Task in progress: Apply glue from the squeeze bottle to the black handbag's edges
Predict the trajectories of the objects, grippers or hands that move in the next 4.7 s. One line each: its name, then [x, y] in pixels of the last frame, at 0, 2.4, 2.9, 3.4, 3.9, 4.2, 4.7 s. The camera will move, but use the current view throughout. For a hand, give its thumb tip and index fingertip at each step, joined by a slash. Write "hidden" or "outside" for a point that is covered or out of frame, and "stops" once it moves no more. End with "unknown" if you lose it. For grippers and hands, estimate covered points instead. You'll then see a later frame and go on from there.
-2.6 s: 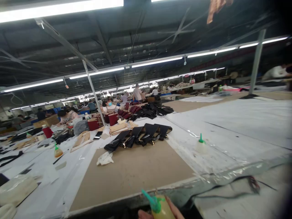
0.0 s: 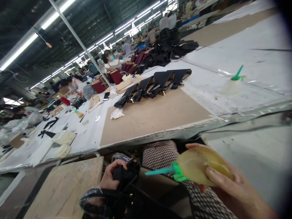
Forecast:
yellow glue squeeze bottle with green nozzle: [198, 166] [195, 184] [200, 176] [204, 169] [182, 156] [176, 154] [182, 158]
black handbag with gold clasp and wrapped handles: [146, 198] hidden hidden [143, 196] [147, 190] stops
right hand: [202, 164]/[192, 147] [192, 189]/[195, 162] unknown

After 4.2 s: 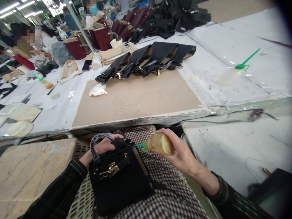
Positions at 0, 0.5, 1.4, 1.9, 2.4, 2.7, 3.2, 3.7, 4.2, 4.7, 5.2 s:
yellow glue squeeze bottle with green nozzle: [158, 144] [164, 150] [160, 149] [168, 160] [171, 163] [172, 167] [176, 162] [180, 158] [168, 161] [170, 162] [170, 166]
black handbag with gold clasp and wrapped handles: [120, 176] [120, 177] [121, 179] [121, 179] [121, 181] [122, 182] [120, 188] [124, 187] [124, 190] [125, 192] [125, 195]
left hand: [122, 147]/[122, 144] [123, 148]/[124, 144] [123, 150]/[127, 143] [123, 150]/[127, 144] [124, 150]/[126, 145] [124, 150]/[125, 145] [119, 163]/[122, 153] [112, 191]/[123, 185] [110, 206]/[124, 201] [112, 211]/[124, 206] outside
right hand: [154, 148]/[157, 133] [159, 154]/[161, 137] [156, 155]/[158, 138] [163, 166]/[162, 148] [165, 169]/[165, 151] [166, 175]/[165, 158] [169, 162]/[170, 155] [176, 160]/[177, 147] [163, 162]/[162, 149] [165, 163]/[166, 151] [165, 166]/[165, 157]

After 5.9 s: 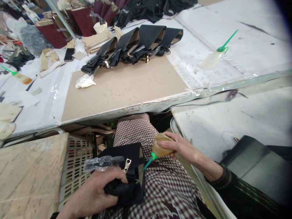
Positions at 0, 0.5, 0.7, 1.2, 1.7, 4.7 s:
yellow glue squeeze bottle with green nozzle: [163, 146] [169, 161] [169, 152] [170, 151] [172, 160] [185, 161]
black handbag with gold clasp and wrapped handles: [122, 175] [121, 175] [121, 175] [120, 174] [121, 174] [86, 171]
left hand: [110, 194]/[123, 189] [108, 191]/[122, 185] [107, 192]/[121, 186] [108, 189]/[120, 185] [108, 189]/[121, 185] [69, 163]/[71, 154]
right hand: [158, 142]/[159, 143] [166, 157]/[161, 157] [164, 149]/[163, 147] [165, 147]/[164, 146] [168, 157]/[165, 153] [191, 155]/[171, 153]

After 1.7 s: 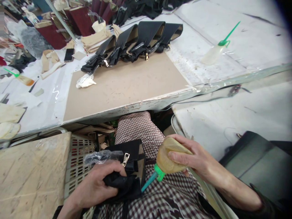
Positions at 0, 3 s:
yellow glue squeeze bottle with green nozzle: [172, 156] [185, 156]
black handbag with gold clasp and wrapped handles: [122, 170] [89, 168]
left hand: [110, 185]/[122, 180] [72, 160]/[73, 151]
right hand: [168, 153]/[165, 149] [190, 150]/[171, 149]

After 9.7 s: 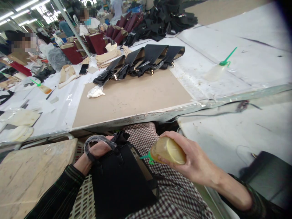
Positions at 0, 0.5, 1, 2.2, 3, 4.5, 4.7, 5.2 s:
yellow glue squeeze bottle with green nozzle: [167, 151] [174, 162] [174, 160] [165, 154] [171, 151] [174, 173] [174, 166] [172, 160]
black handbag with gold clasp and wrapped handles: [121, 179] [121, 180] [121, 181] [125, 177] [124, 181] [126, 183] [126, 183] [126, 179]
right hand: [161, 155]/[161, 136] [167, 167]/[165, 147] [167, 163]/[166, 152] [160, 155]/[161, 144] [166, 150]/[168, 144] [169, 168]/[166, 169] [168, 161]/[167, 161] [166, 159]/[168, 151]

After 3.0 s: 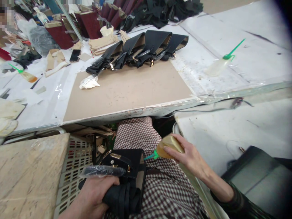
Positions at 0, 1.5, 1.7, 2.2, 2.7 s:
yellow glue squeeze bottle with green nozzle: [169, 147] [173, 171] [172, 162] [170, 156] [171, 160]
black handbag with gold clasp and wrapped handles: [121, 178] [122, 180] [122, 179] [123, 176] [122, 171]
left hand: [106, 193]/[119, 190] [109, 195]/[121, 190] [108, 193]/[120, 189] [109, 187]/[120, 183] [111, 179]/[120, 176]
right hand: [165, 146]/[167, 139] [169, 165]/[165, 165] [167, 158]/[165, 157] [165, 155]/[166, 147] [167, 163]/[169, 148]

